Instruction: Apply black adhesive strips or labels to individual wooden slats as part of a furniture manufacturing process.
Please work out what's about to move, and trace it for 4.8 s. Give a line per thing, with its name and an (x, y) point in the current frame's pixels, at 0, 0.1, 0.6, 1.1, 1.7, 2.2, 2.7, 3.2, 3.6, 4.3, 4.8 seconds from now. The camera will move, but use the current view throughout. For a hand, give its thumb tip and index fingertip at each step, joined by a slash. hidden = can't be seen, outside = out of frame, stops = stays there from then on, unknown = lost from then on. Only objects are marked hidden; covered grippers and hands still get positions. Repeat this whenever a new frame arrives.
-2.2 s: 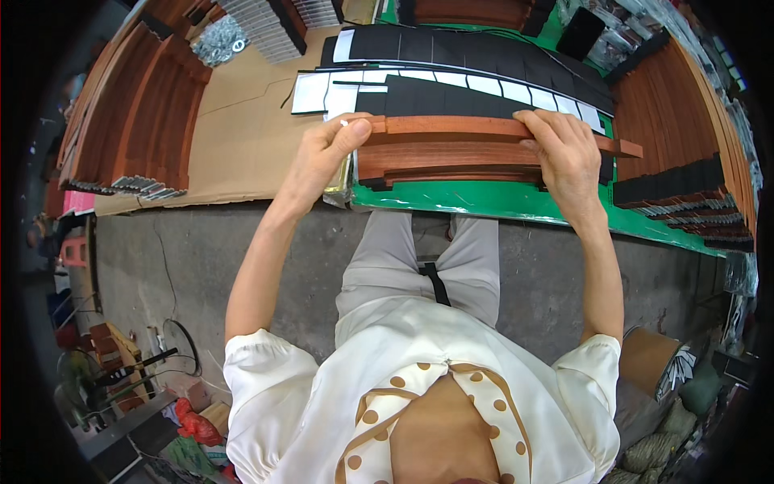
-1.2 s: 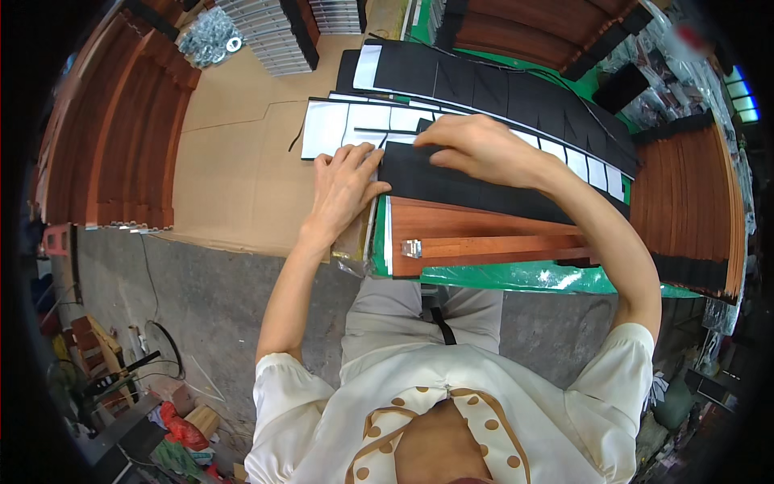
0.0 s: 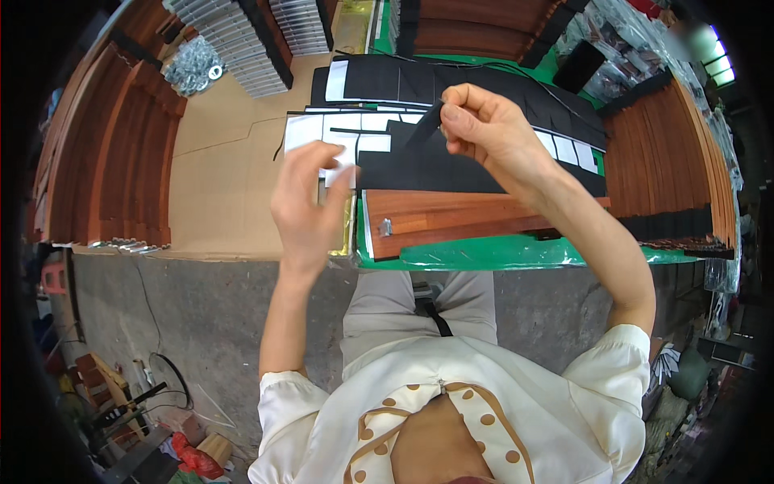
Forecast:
reddish-brown wooden slat with metal bracket: (496, 223) (496, 223) (496, 223) (496, 223) (504, 209) (508, 206) (509, 206) (508, 207) (504, 206) stops
black adhesive strip: (423, 129) (433, 162) (446, 275) (438, 248) (608, 198) (589, 195) stops
left hand: (361, 179)/(344, 152) (398, 202)/(382, 183) (419, 282)/(419, 283) (401, 278)/(381, 254) (570, 226)/(580, 210) (574, 205)/(575, 191) (575, 204)/(576, 192) (576, 204)/(578, 190) (577, 204)/(576, 190) stops
right hand: (433, 111)/(433, 120) (456, 141)/(449, 147) (487, 268)/(492, 231) (457, 258)/(451, 241) (611, 207)/(612, 193) (594, 204)/(593, 190) (589, 202)/(589, 190) unknown

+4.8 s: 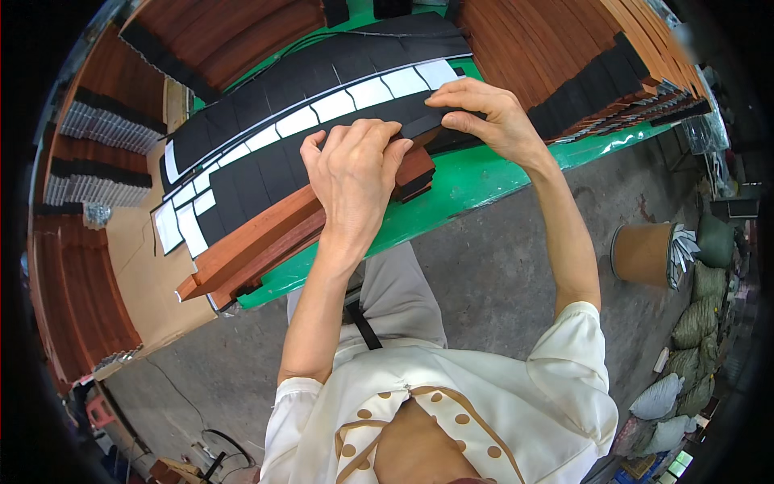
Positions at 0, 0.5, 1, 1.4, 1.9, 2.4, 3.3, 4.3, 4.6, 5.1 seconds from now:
reddish-brown wooden slat with metal bracket: (308, 204) (309, 203) (305, 203) (313, 202) (268, 235) stops
black adhesive strip: (420, 126) (419, 125) (429, 123) (437, 121) (365, 154) stops
black adhesive strip: hidden hidden hidden hidden hidden (198, 161) (198, 161) (189, 161) (161, 161) (151, 274)
left hand: (406, 142)/(392, 130) (404, 142)/(393, 132) (401, 148)/(415, 128) (410, 148)/(415, 125) (155, 239)/(144, 224) (189, 182)/(189, 163) (193, 181)/(190, 161) (191, 179)/(190, 160) (159, 184)/(146, 169) (163, 273)/(138, 273)
right hand: (439, 126)/(430, 108) (439, 124)/(431, 112) (430, 112)/(423, 99) (455, 101)/(442, 84) (279, 90)/(271, 86) (201, 160)/(190, 166) (205, 155)/(193, 165) (199, 159)/(196, 151) (161, 156)/(172, 153) (148, 268)/(161, 271)

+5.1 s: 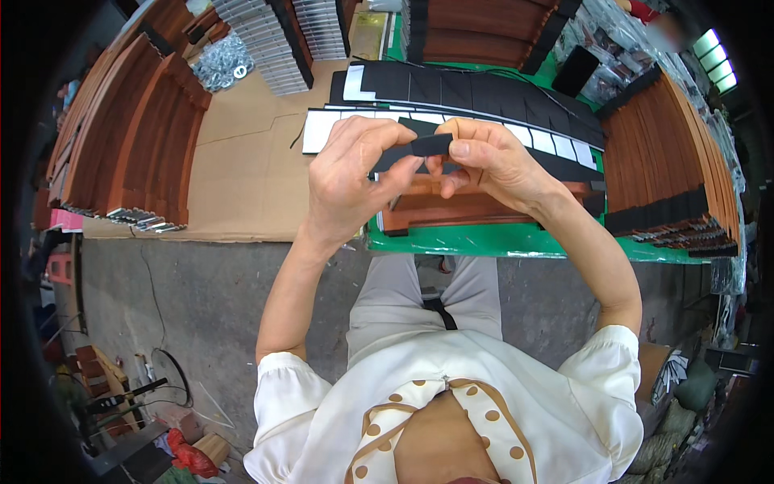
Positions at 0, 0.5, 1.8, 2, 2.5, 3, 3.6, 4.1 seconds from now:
reddish-brown wooden slat with metal bracket: (490, 194) (490, 194) (502, 189) (505, 189) (508, 186) (496, 185) (473, 195) (481, 200)
black adhesive strip: (414, 149) (421, 238) (415, 189) (414, 188) (416, 184) (405, 187) hidden hidden
left hand: (405, 158)/(402, 136) (414, 241)/(404, 233) (402, 203)/(398, 183) (399, 202)/(397, 183) (395, 201)/(406, 186) (389, 197)/(384, 183) (360, 209)/(356, 193) (364, 179)/(365, 196)
right hand: (451, 143)/(435, 155) (443, 247)/(433, 227) (430, 201)/(425, 179) (428, 200)/(423, 180) (440, 200)/(427, 188) (599, 174)/(597, 169) (595, 211)/(591, 205) (591, 201)/(566, 207)

